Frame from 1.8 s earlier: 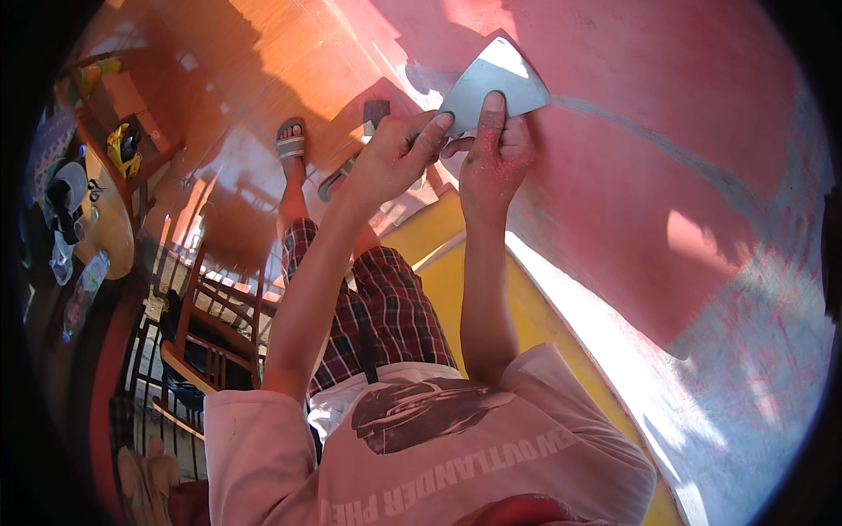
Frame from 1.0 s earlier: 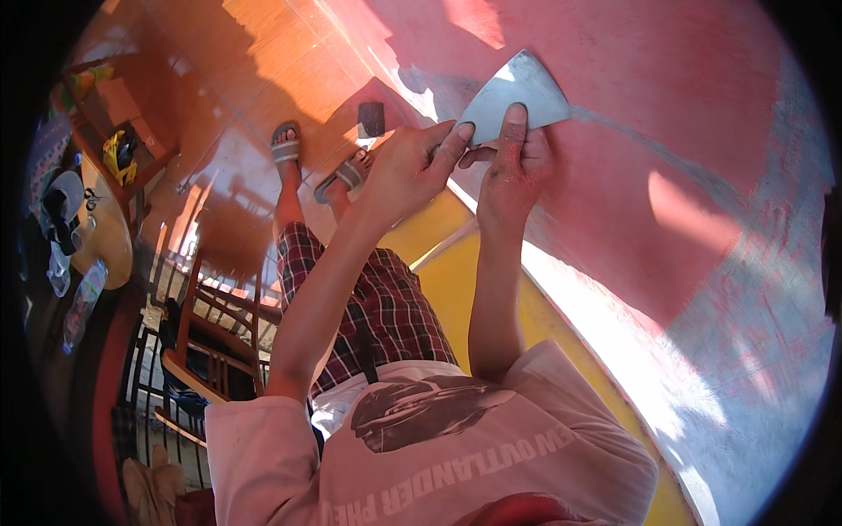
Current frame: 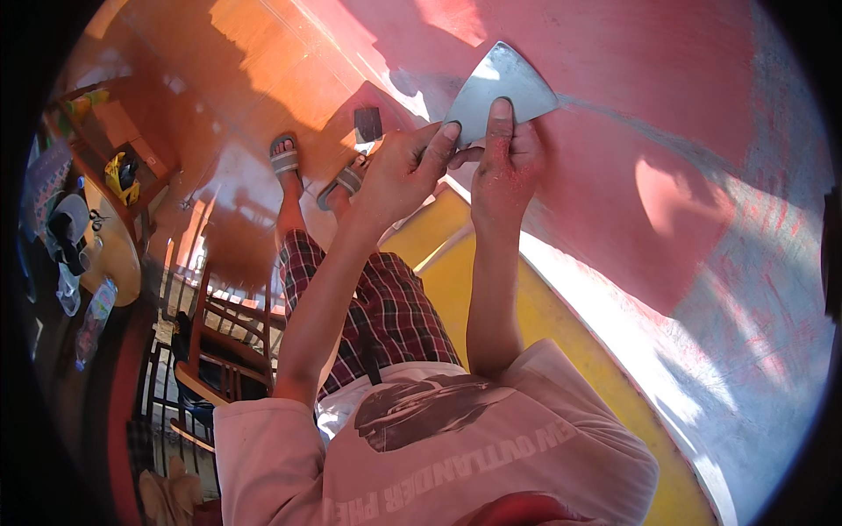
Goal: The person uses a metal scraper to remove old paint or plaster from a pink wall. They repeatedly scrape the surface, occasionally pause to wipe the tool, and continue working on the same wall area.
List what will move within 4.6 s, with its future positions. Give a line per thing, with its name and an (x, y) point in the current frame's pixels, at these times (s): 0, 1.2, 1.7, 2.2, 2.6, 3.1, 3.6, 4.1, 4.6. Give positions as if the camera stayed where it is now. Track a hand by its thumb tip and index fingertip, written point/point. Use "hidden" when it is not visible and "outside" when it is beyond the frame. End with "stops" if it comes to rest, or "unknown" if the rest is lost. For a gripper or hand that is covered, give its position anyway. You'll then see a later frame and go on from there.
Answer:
metal scraper with wooden handle: (484, 105) (479, 103) (477, 95) (492, 102) (505, 110) (565, 132) (568, 141) (616, 177) (518, 114)
left hand: (458, 128)/(461, 157) (444, 124)/(447, 153) (444, 114)/(450, 149) (452, 133)/(453, 160) (476, 135)/(477, 172) (511, 158)/(501, 185) (524, 164)/(517, 172) (570, 185)/(550, 204) (502, 139)/(502, 159)
right hand: (505, 104)/(484, 106) (500, 104)/(469, 116) (500, 90)/(471, 98) (516, 112)/(486, 113) (525, 111)/(502, 109) (606, 136)/(569, 121) (611, 150)/(569, 136) (659, 189)/(618, 168) (547, 112)/(510, 119)

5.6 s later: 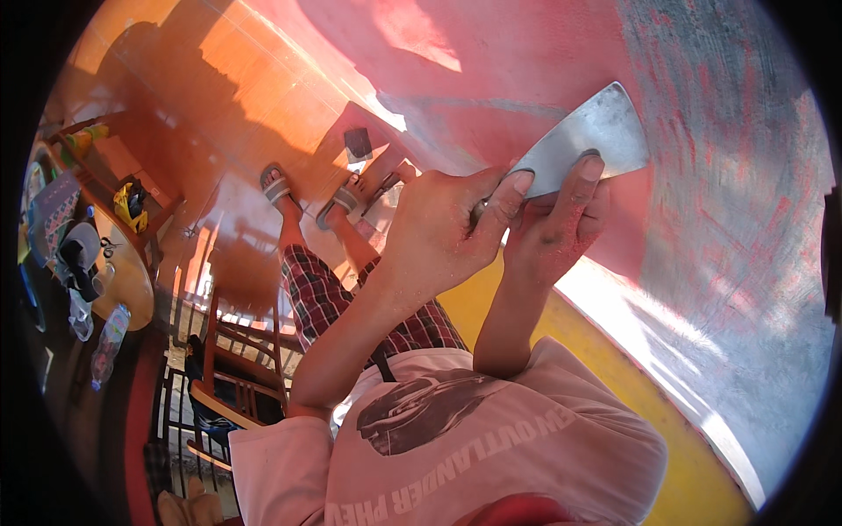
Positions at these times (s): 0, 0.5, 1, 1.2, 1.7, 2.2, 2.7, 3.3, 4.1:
metal scraper with wooden handle: (555, 158) (502, 128) (539, 142) (543, 148) (553, 154) (505, 144) (506, 149) (259, 234) (196, 295)
left hand: (523, 184)/(517, 188) (482, 154)/(483, 174) (500, 167)/(495, 189) (499, 172)/(497, 197) (513, 180)/(509, 193) (487, 174)/(491, 203) (496, 190)/(510, 226) (267, 257)/(276, 271) (197, 305)/(202, 313)
right hand: (597, 163)/(558, 152) (558, 135)/(520, 133) (573, 146)/(534, 142) (579, 149)/(538, 145) (581, 151)/(540, 145) (534, 138)/(505, 136) (535, 143)/(507, 145) (567, 255)/(503, 252) (396, 401)/(388, 401)

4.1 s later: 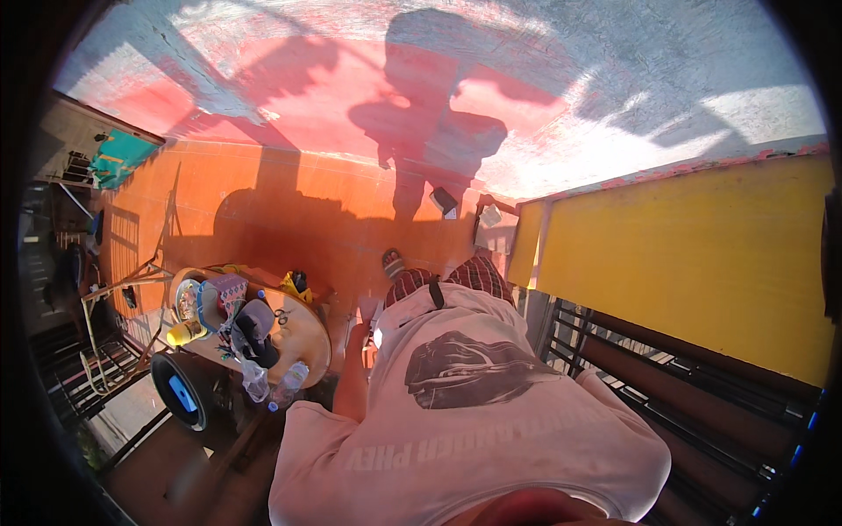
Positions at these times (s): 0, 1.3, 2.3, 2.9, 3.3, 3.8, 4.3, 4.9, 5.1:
metal scraper with wooden handle: (366, 313) (469, 322) (493, 294) (470, 281) (541, 214) (586, 208) (591, 160) stops
left hand: (367, 318)/(373, 329) (463, 342)/(459, 338) (487, 315)/(482, 315) (481, 300)/(477, 295) (540, 238)/(536, 222) (586, 217)/(589, 222) (588, 167)/(582, 160) (591, 157)/(572, 137) (594, 157)/(576, 144)
right hand: (552, 344)/(546, 350) (560, 372)/(556, 370) (608, 305)/(601, 293) (595, 291)/(594, 278) (610, 283)/(603, 283) (615, 263)/(609, 263) (591, 178)/(588, 170) (601, 168)/(591, 166) (599, 170)/(597, 163)

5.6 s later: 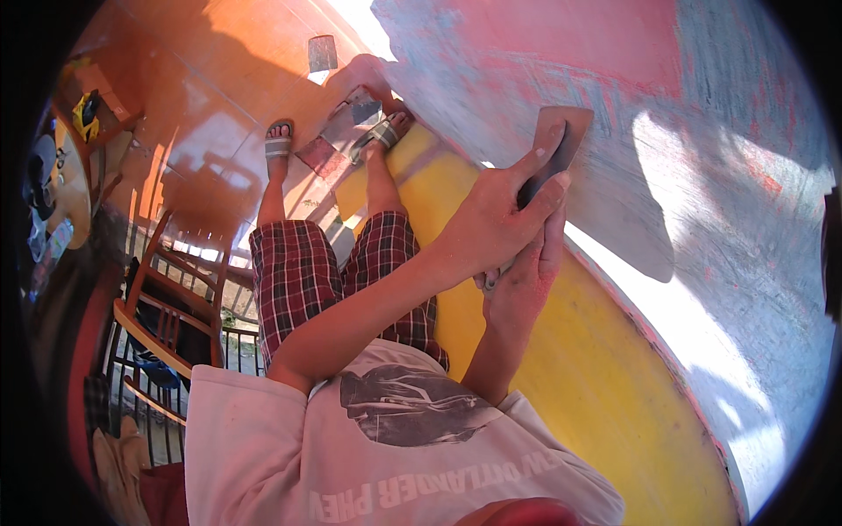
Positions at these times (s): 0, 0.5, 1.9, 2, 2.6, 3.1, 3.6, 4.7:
metal scraper with wooden handle: (546, 171) (560, 184) (448, 206) (416, 218) (260, 155) hidden (347, 504) (359, 494)
left hand: (558, 182)/(542, 155) (577, 196)/(571, 132) (441, 143)/(442, 121) (409, 154)/(414, 127) (274, 426)/(197, 326) unknown
right hand: (535, 226)/(545, 187) (556, 225)/(566, 189) (489, 232)/(445, 226) (450, 242)/(411, 242) (260, 245)/(272, 215) (204, 446)/(152, 395) (232, 286)/(405, 124) (317, 359)/(348, 290)

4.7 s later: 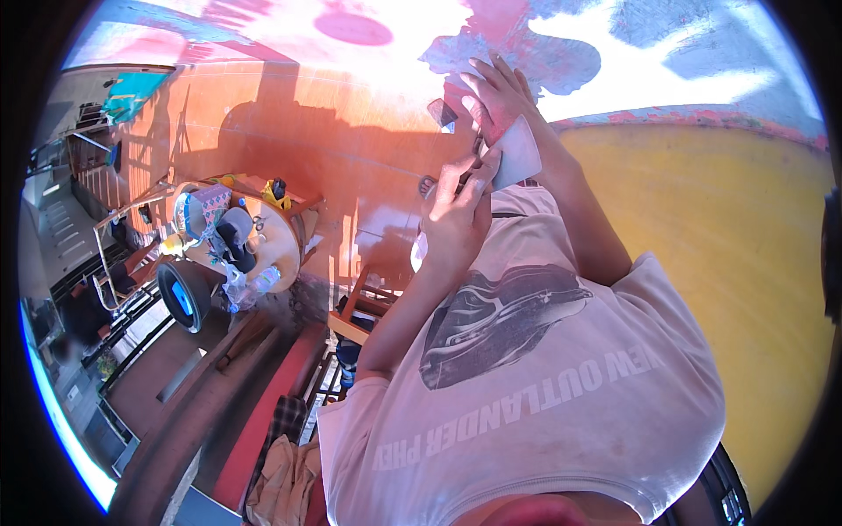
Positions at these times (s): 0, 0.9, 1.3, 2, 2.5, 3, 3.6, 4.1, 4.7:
metal scraper with wooden handle: (504, 160) (513, 148) (507, 142) (395, 150) (403, 158) (405, 173) (378, 174) (391, 220) (330, 205)
left hand: (481, 179)/(496, 159) (480, 170)/(506, 142) (479, 165)/(499, 136) (380, 139)/(402, 149) (404, 149)/(413, 153) (407, 167)/(415, 167) (379, 175)/(383, 160) (324, 174)/(228, 226) (289, 249)/(308, 167)
right hand: (472, 107)/(467, 73) (480, 153)/(468, 108) (472, 142)/(465, 123) (452, 138)/(440, 126) (455, 124)/(428, 122) (456, 109)/(429, 105) (408, 202)/(388, 181) (406, 227)/(380, 207) (362, 220)/(339, 174)

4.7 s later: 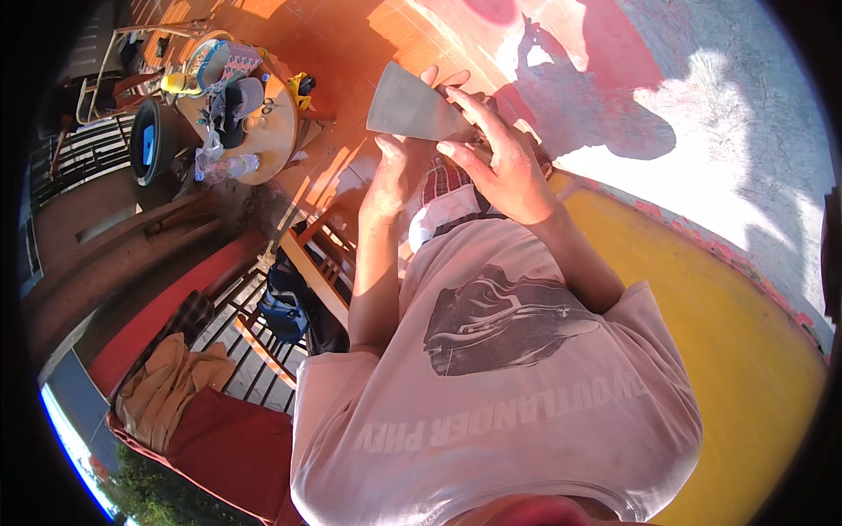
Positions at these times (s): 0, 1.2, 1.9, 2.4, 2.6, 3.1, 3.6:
metal scraper with wooden handle: (434, 116) (516, 193) (508, 161) (544, 184) (534, 174) (515, 139) (542, 188)
left hand: (379, 126)/(434, 67) (520, 199)/(508, 187) (496, 169)/(499, 159) (536, 192)/(567, 179) (522, 180)/(550, 161) (509, 162)/(528, 126) (536, 194)/(558, 172)
right hand: (448, 151)/(455, 95) (505, 250)/(486, 132) (523, 140)/(535, 72) (518, 84)/(526, 68) (521, 81)/(536, 62) (513, 93)/(515, 73) (516, 98)/(524, 73)

